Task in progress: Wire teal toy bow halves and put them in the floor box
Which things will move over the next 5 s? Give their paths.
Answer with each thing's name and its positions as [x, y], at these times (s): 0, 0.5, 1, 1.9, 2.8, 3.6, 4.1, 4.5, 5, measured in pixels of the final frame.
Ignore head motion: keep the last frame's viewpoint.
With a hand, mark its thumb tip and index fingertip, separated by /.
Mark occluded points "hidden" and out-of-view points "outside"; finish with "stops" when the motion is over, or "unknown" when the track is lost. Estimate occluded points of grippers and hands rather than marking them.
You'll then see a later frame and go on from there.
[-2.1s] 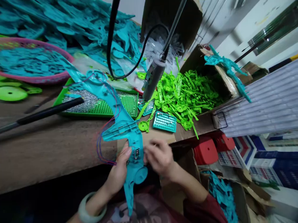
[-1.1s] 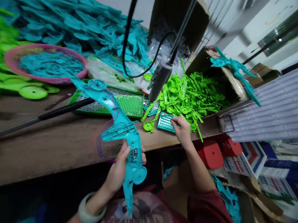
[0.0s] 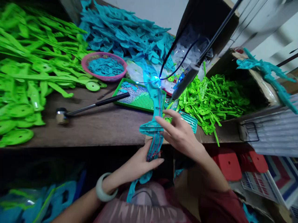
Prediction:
teal toy bow half: [156, 127] [119, 133] [132, 133] [148, 129] [155, 136] [153, 137] [154, 136] [154, 138] [152, 140]
red and blue LED wires: [160, 102] [126, 131] [137, 127] [154, 122] [156, 138] [151, 141] [149, 142] [146, 146] [162, 137]
left hand: [163, 159]/[161, 146] [124, 149]/[136, 148] [143, 144]/[144, 147] [142, 140]/[142, 146] [135, 137]/[136, 133] [129, 141]/[132, 139] [132, 140]/[132, 143] [131, 145]/[132, 140] [149, 135]/[146, 139]
right hand: [162, 130]/[159, 129] [163, 133]/[155, 135] [102, 97]/[109, 95] [148, 102]/[151, 105] [171, 107]/[172, 110] [167, 109]/[169, 111] [166, 109]/[168, 111] [166, 109]/[167, 111] [182, 113]/[180, 117]

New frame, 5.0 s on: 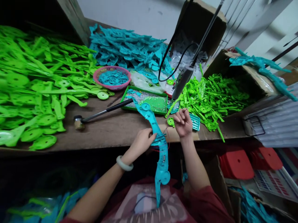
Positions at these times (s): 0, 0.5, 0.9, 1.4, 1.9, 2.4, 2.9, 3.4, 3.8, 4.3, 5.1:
teal toy bow half: [159, 138] [136, 135] [145, 142] [144, 146] [148, 148] [147, 148] [148, 148] [147, 144] [146, 144] [150, 142] [149, 148]
red and blue LED wires: [168, 133] [173, 158] [156, 148] [153, 148] [155, 151] [153, 153] [155, 154] hidden hidden hidden hidden
left hand: [156, 133]/[154, 137] [132, 135]/[128, 140] [146, 143]/[145, 149] [143, 147]/[141, 152] [145, 147]/[143, 154] [145, 147]/[145, 150] [144, 145]/[145, 152] [146, 146]/[151, 151] [146, 146]/[151, 152] [152, 148]/[154, 149] [160, 155]/[157, 149]
right hand: [184, 110]/[183, 114] [201, 145]/[200, 142] [156, 147]/[155, 151] [157, 153]/[152, 153] [157, 155]/[156, 159] [154, 153]/[154, 156] [157, 156]/[155, 158] [150, 150]/[147, 148] [148, 154]/[148, 154] [152, 141]/[154, 143] [149, 147]/[152, 149]

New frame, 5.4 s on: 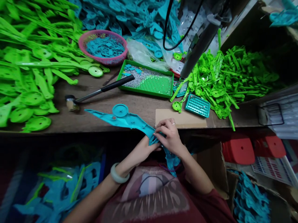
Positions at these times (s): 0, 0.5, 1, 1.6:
teal toy bow half: [151, 133] [152, 134] [151, 126] [157, 133]
right hand: [154, 134]/[155, 135] [153, 138]/[155, 138] [151, 140]/[150, 142] [162, 133]/[164, 135]

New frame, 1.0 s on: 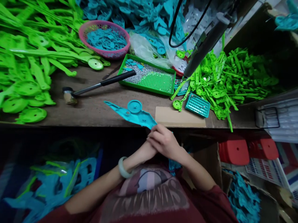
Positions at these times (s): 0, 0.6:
teal toy bow half: [151, 123] [157, 131]
right hand: [150, 137]/[149, 140] [162, 130]/[163, 133]

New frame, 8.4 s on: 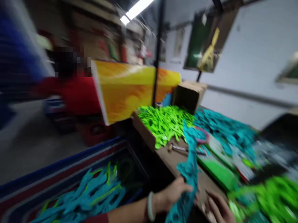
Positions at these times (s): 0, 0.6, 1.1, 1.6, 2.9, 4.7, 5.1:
teal toy bow half: [191, 170] [220, 204] [185, 169] [191, 172] [190, 170] [203, 189] [199, 190]
red and blue LED wires: hidden hidden [195, 177] [195, 205] [204, 188] [234, 212] [209, 213]
left hand: [196, 186]/[196, 188] outside/[212, 222] [189, 175]/[191, 180] [195, 180]/[195, 184] [203, 185]/[205, 188] [208, 192]/[206, 194] [200, 187]/[198, 190]
right hand: [210, 187]/[208, 181] [225, 193]/[225, 191] [247, 204]/[245, 203] outside [212, 199]/[209, 201] [234, 222]/[227, 222] outside

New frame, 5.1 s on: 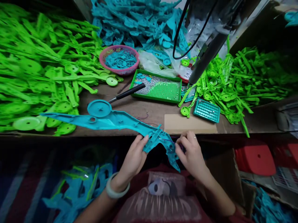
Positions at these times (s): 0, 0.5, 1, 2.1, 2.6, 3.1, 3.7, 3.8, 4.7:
teal toy bow half: [151, 135] [156, 137] [160, 138] [161, 134] [167, 136] [167, 137] [170, 136] [173, 140] [173, 143]
red and blue LED wires: [168, 142] [169, 144] [170, 143] hidden [169, 142] [155, 137] [160, 140] [176, 135] [216, 129]
left hand: [150, 135]/[151, 136] [156, 137]/[158, 133] [159, 137]/[161, 134] [166, 148]/[167, 135] [170, 147]/[171, 135] [176, 146]/[170, 135] [180, 152]/[178, 138] [180, 151]/[178, 136] [178, 150]/[176, 141]
right hand: [177, 144]/[176, 148] [177, 147]/[175, 150] [174, 149]/[174, 152] [163, 143]/[161, 141] [166, 131]/[168, 133] [166, 133]/[170, 136] [167, 135]/[169, 138] [170, 130]/[173, 133] [277, 106]/[275, 111]

